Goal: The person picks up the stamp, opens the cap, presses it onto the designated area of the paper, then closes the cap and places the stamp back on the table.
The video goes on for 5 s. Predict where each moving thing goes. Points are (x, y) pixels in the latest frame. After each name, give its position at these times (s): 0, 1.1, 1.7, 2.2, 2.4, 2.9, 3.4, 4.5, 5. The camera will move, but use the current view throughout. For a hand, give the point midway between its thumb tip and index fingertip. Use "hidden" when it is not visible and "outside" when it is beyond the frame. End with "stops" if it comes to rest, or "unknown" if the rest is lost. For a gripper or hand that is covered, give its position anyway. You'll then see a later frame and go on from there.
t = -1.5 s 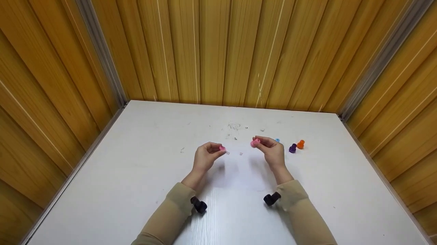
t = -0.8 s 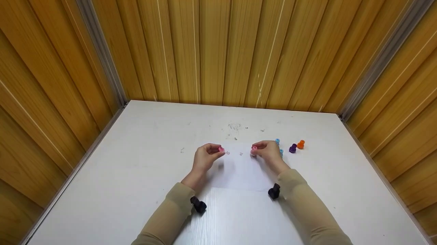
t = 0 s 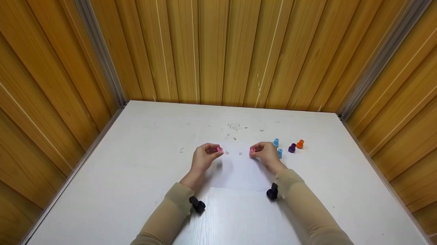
pink stamp: (252, 152) (251, 152) (252, 152) (252, 152) (252, 152) (256, 141) (241, 149) (235, 154) (236, 154)
pink stamp cap: (220, 150) (220, 150) (220, 150) (219, 150) (220, 150) (223, 151) (228, 155) (231, 157) hidden
left hand: (226, 152) (225, 153) (225, 153) (225, 153) (225, 153) (228, 153) (234, 158) (236, 159) (228, 159)
right hand: (255, 154) (254, 155) (254, 155) (254, 156) (254, 155) (258, 141) (243, 150) (237, 156) (238, 155)

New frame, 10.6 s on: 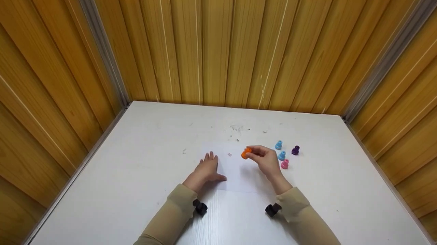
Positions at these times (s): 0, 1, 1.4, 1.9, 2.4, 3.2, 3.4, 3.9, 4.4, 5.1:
orange stamp: (246, 153) (239, 157) (239, 157) (241, 154) (240, 152) (231, 159) stops
orange stamp cap: hidden (235, 158) (234, 158) (232, 159) (221, 151) (217, 150) stops
left hand: (225, 169) (241, 162) (241, 162) (238, 162) (226, 153) (223, 154) stops
right hand: (251, 153) (243, 157) (243, 157) (245, 155) (244, 152) (232, 162) stops

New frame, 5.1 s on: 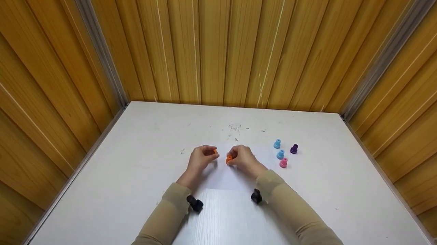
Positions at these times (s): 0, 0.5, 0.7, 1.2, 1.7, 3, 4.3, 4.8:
orange stamp: (229, 160) (229, 159) (230, 159) (240, 142) (237, 151) (233, 155) (249, 152) (285, 162)
orange stamp cap: (215, 151) (215, 151) (215, 151) (218, 150) (226, 154) (229, 156) hidden hidden
left hand: (221, 154) (221, 154) (221, 154) (224, 153) (232, 158) (232, 157) unknown
right hand: (231, 163) (232, 163) (232, 163) (243, 143) (240, 152) (237, 155) (252, 152) (288, 163)

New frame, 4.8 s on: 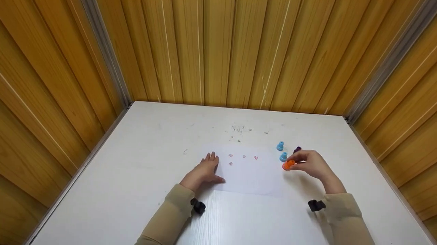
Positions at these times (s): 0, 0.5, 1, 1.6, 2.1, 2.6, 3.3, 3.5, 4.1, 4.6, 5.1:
orange stamp: (288, 165) (290, 174) stops
purple stamp: (297, 149) (297, 149) (297, 149) (297, 149) (297, 152) (296, 152) (297, 141) (290, 140) (249, 150) (238, 156) (239, 155)
right hand: (291, 166) (292, 175) (292, 175) (307, 147) (303, 149) (301, 152) (303, 141) (296, 139) (254, 150) (243, 156) (243, 156)

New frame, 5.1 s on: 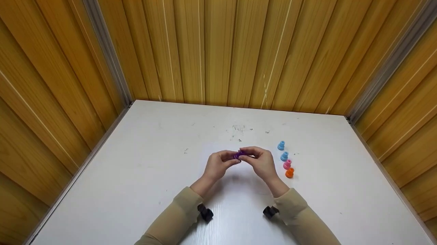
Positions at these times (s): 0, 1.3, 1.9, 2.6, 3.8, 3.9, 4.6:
purple stamp: (240, 154) (245, 152) (244, 159) (244, 161) (244, 161) (245, 161) (249, 146)
purple stamp cap: (236, 157) (224, 150) (220, 151) (219, 152) (219, 152) (220, 151) (226, 152)
left hand: (243, 160) (230, 153) (225, 154) (225, 154) (225, 154) (226, 154) (232, 155)
right hand: (244, 155) (249, 153) (248, 159) (246, 164) (246, 164) (246, 164) (253, 147)

